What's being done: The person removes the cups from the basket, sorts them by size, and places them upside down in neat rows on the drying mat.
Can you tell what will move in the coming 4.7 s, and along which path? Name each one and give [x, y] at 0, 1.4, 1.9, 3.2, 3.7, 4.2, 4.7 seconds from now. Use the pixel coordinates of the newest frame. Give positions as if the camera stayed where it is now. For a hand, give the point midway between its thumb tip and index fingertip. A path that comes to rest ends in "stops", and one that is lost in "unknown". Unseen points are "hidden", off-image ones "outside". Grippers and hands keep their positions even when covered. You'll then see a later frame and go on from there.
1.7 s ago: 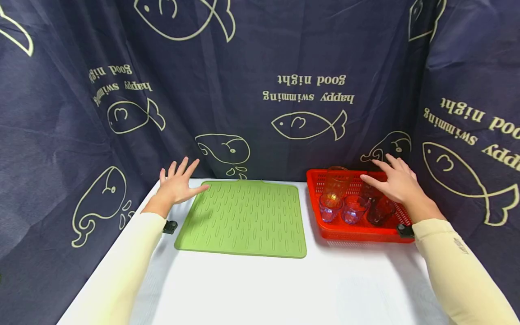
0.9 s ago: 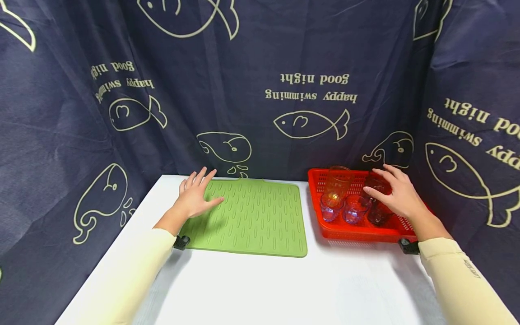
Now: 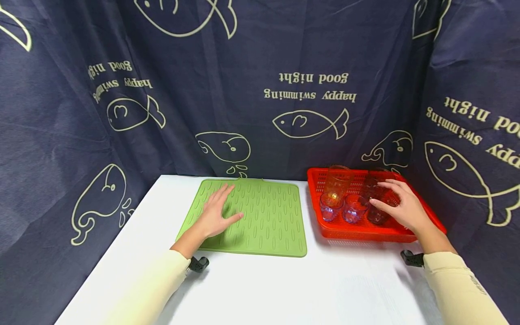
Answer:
small smoky gray cup: [378, 215] [378, 215] [383, 210] [385, 206] [379, 201] [364, 199] [341, 203]
left hand: [238, 200] [261, 224] [266, 223] [273, 214] stops
right hand: [378, 193] [388, 205] [387, 209] [387, 204] [382, 202] [364, 200] [341, 205]

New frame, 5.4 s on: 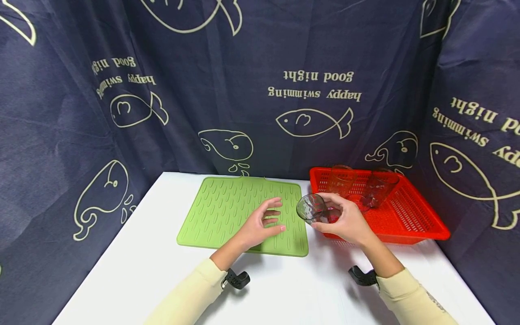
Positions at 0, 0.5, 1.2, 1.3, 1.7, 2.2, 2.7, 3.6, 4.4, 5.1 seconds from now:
small smoky gray cup: [316, 209] [303, 214] [294, 218] [294, 218] [292, 217] [286, 216] [283, 218] [267, 210] [260, 202] [253, 195]
left hand: [284, 214] [285, 216] [287, 216] [287, 217] [285, 216] [275, 217] [271, 217] [226, 220] [198, 222] [191, 230]
right hand: [315, 212] [301, 216] [291, 221] [291, 221] [291, 220] [291, 217] [287, 219] [272, 211] [264, 201] [256, 194]

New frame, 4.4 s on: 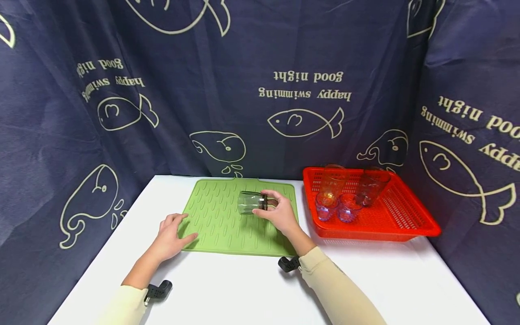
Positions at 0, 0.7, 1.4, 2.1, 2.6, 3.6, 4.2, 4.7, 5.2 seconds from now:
small smoky gray cup: [253, 203] [246, 196] [233, 193] [223, 191] [217, 191] [213, 190] stops
left hand: [191, 225] [184, 234] stops
right hand: [257, 203] [249, 196] [235, 190] [224, 187] [217, 186] [214, 185] [211, 185] [211, 187] [219, 190]

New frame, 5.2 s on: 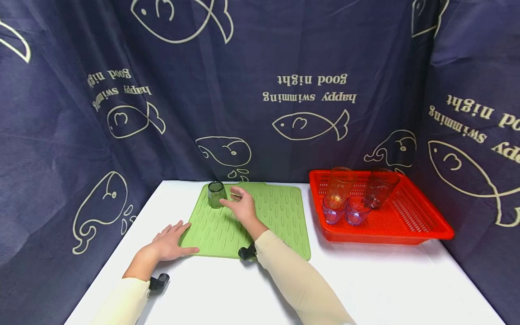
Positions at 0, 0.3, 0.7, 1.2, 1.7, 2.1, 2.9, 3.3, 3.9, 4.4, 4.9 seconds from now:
right hand: [225, 194] [239, 197] [256, 211] [271, 224] [301, 223] [325, 217] [362, 198] [367, 193] [368, 195] [367, 201] [364, 203]

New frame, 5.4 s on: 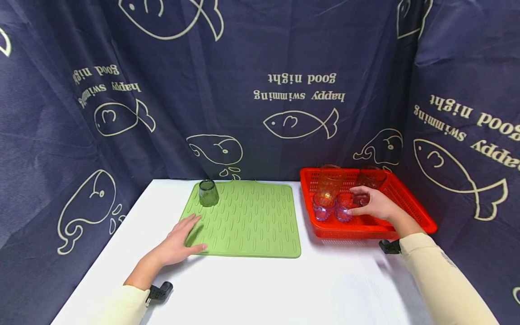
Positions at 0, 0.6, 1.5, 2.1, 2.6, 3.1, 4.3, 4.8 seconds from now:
small pale blue cup: [346, 208] [346, 208] [346, 208] [346, 209] [346, 208] [347, 203] [347, 198] [338, 200]
left hand: [202, 232] [217, 230] [234, 228] [241, 224] [244, 219] [247, 218] [254, 218] [260, 216]
right hand: [350, 202] [350, 204] [349, 204] [348, 205] [348, 205] [351, 199] [348, 194] [339, 198]

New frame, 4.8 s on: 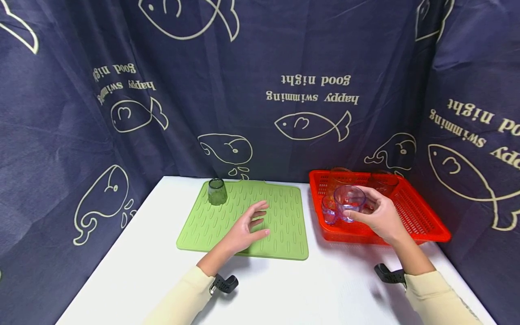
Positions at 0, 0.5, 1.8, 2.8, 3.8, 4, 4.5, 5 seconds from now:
small pale blue cup: [350, 203] [333, 209] [302, 219] [296, 225] [291, 223] [290, 224] stops
left hand: [269, 217] [272, 215] [284, 219] [288, 223] [282, 222] [281, 223] [277, 225] [275, 223]
right hand: [350, 201] [333, 207] [302, 221] [292, 229] [295, 221] [295, 222] [294, 226] [292, 226]

